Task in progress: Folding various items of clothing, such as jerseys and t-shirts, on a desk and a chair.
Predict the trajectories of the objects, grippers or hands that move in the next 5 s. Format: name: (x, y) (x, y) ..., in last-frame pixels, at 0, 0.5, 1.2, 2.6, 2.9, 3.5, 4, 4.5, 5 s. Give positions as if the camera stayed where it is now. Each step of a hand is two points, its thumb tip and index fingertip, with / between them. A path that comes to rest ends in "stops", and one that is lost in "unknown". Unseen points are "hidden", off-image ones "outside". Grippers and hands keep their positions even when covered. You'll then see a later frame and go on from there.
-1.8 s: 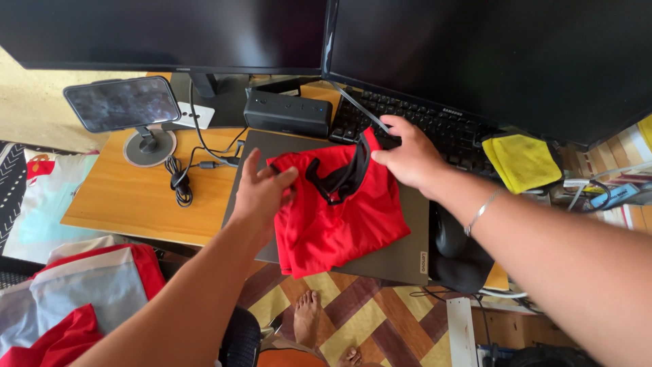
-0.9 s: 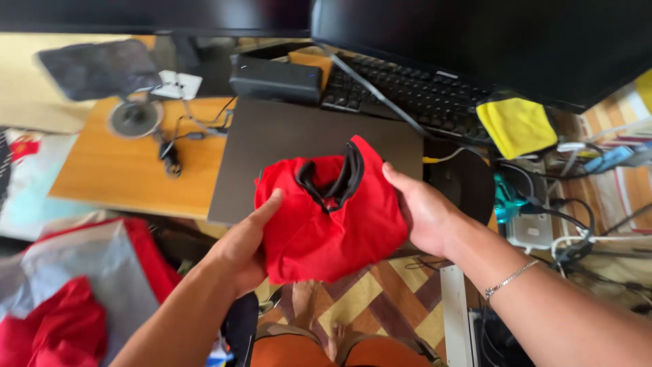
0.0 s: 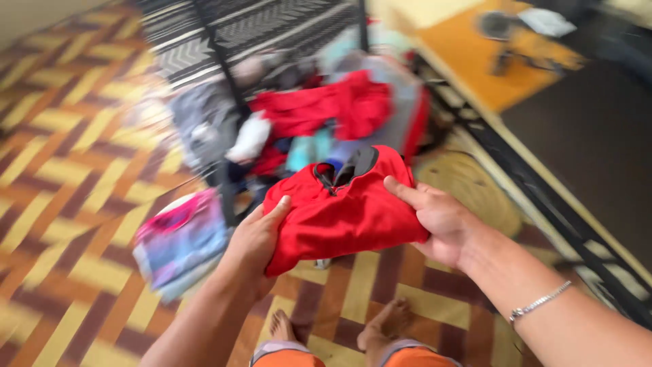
red jersey with black collar: (341, 212) (209, 239) (182, 214) (182, 214) hidden hidden hidden hidden hidden
red sleeveless shirt with white lettering: (328, 108) (328, 108) (328, 108) (393, 78) (418, 97) (459, 62) (561, 190) (583, 236) outside
left hand: (284, 198)/(299, 195) (150, 240)/(158, 234) (193, 271)/(190, 257) (315, 89)/(328, 100) (308, 67)/(318, 68) outside outside outside (461, 249)/(449, 232)
right hand: (391, 178)/(372, 182) (238, 200)/(237, 208) (262, 231)/(275, 234) (496, 51)/(482, 45) (572, 74)/(545, 84) outside outside outside outside

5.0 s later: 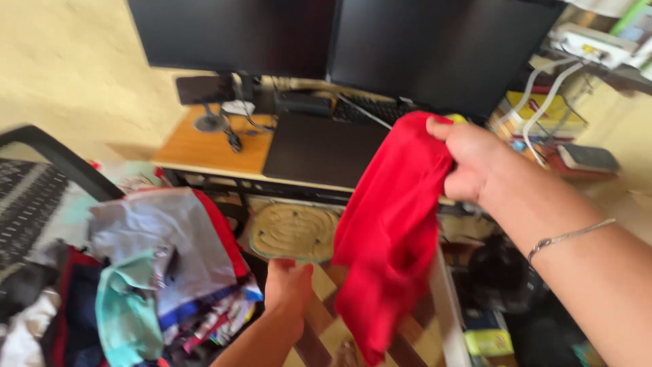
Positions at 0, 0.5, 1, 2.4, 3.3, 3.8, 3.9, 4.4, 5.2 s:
red sleeveless shirt with white lettering: (392, 224) (414, 149) (376, 227) (373, 234) (359, 125) (361, 156) (360, 159) (355, 150) (347, 148)
left hand: (309, 261)/(295, 259) (331, 201)/(346, 197) (340, 172)/(362, 180) (198, 164)/(220, 160) (230, 103)/(245, 97) (239, 169)/(239, 180) (240, 167)/(235, 168) (241, 141)/(244, 144) (267, 162)/(251, 149)
right hand: (427, 122)/(402, 132) (476, 65)/(454, 63) (440, 269)/(425, 277) (535, 209)/(524, 199) (478, 143)/(483, 139) (466, 190)/(474, 184) (470, 200)/(472, 190) (479, 178)/(480, 181) (396, 142)/(394, 140)

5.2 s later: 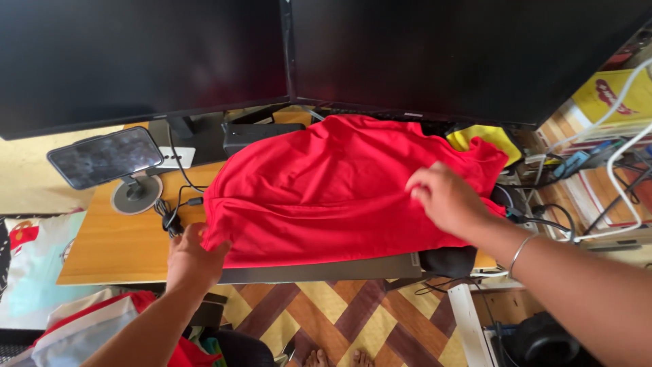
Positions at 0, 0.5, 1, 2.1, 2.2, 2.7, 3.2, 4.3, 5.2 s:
red sleeveless shirt with white lettering: (341, 196) (345, 194) (345, 194) (337, 204) (341, 206) (339, 208) (336, 216) (335, 198) (332, 213)
left hand: (226, 244)/(200, 226) (286, 258)/(276, 216) (253, 192)/(243, 173) (228, 153)/(224, 154) (215, 159)/(215, 162) (236, 162)/(235, 175) (249, 174)/(238, 171) (217, 113)/(205, 113) (207, 194)/(203, 183)
right hand: (415, 192)/(411, 187) (386, 250)/(381, 223) (416, 223)/(415, 208) (410, 146)/(421, 143) (418, 150)/(427, 150) (412, 138)/(409, 142) (417, 150)/(413, 142) (419, 115)/(418, 115) (420, 183)/(414, 168)

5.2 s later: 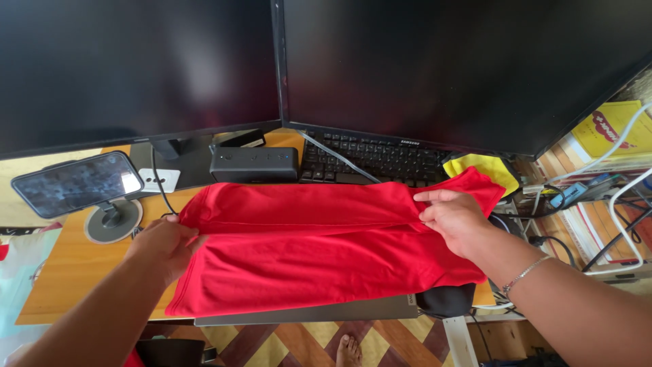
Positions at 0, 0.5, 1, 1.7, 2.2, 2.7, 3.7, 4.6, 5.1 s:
red sleeveless shirt with white lettering: (326, 245) (337, 251) (323, 246) (330, 251) (340, 250) (334, 245) (357, 227) (355, 236) (357, 236)
left hand: (189, 227)/(184, 214) (197, 238)/(172, 222) (422, 269)/(409, 214) (422, 285)/(413, 227) (418, 290)/(410, 227) (436, 293)/(405, 223) (184, 301)/(190, 311) (203, 268)/(212, 242) (184, 278)/(176, 276)
right hand: (422, 217)/(415, 199) (446, 220)/(453, 208) (489, 261)/(494, 270) (496, 235)/(497, 237) (532, 206)/(522, 193) (487, 180)/(482, 164) (280, 267)/(290, 220) (285, 296)/(284, 240) (287, 297)/(284, 240)

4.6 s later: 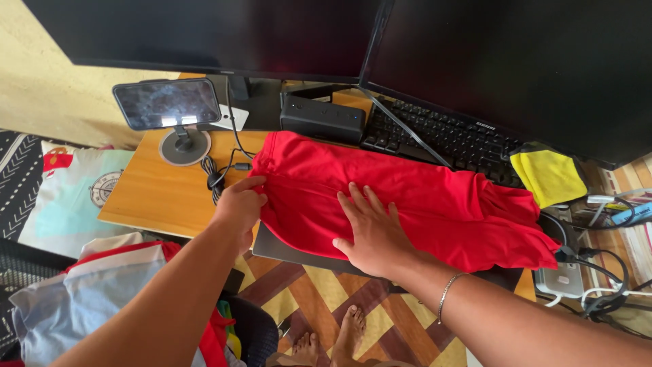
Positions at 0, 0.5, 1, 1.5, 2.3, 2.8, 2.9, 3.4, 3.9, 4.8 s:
red sleeveless shirt with white lettering: (397, 209) (400, 210) (398, 209) (400, 211) (407, 206) (466, 215) (456, 222) (457, 219) (460, 220) (418, 211)
left hand: (261, 201)/(270, 180) (246, 206)/(235, 203) (275, 164)/(255, 167) (277, 173)/(253, 166) (320, 127)/(304, 116) (456, 226)/(459, 191) (410, 195)/(415, 174) (399, 163)/(392, 152) (390, 154)/(385, 155) (310, 190)/(296, 178)
right hand: (336, 243)/(343, 192) (338, 244)/(343, 191) (341, 245)/(345, 195) (343, 245)/(346, 195) (384, 208)/(395, 183) (461, 199)/(452, 197) (458, 202)/(449, 193) (463, 229)/(459, 203) (481, 228)/(478, 206) (396, 243)/(400, 231)

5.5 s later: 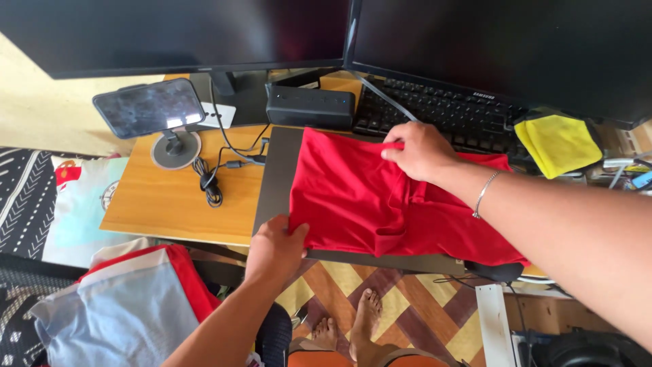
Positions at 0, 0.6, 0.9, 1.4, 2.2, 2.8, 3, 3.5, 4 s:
red sleeveless shirt with white lettering: (392, 202) (404, 198) (412, 203) (439, 214) (436, 219) (444, 213) (393, 189) (346, 188) (328, 182)
left hand: (309, 224)/(297, 228) (401, 252)/(396, 213) (454, 267)/(459, 241) (500, 191)/(501, 157) (540, 188)/(535, 183) (469, 114)/(482, 111) (375, 103)/(388, 97) (284, 189)/(250, 189) (269, 155)/(269, 154)
right hand: (384, 153)/(389, 145) (513, 199)/(532, 198) (538, 246)/(540, 258) (546, 245)/(546, 249) (537, 258)/(530, 255) (540, 223)/(554, 212) (412, 209)/(422, 193) (386, 201)/(379, 182) (364, 210)/(356, 179)

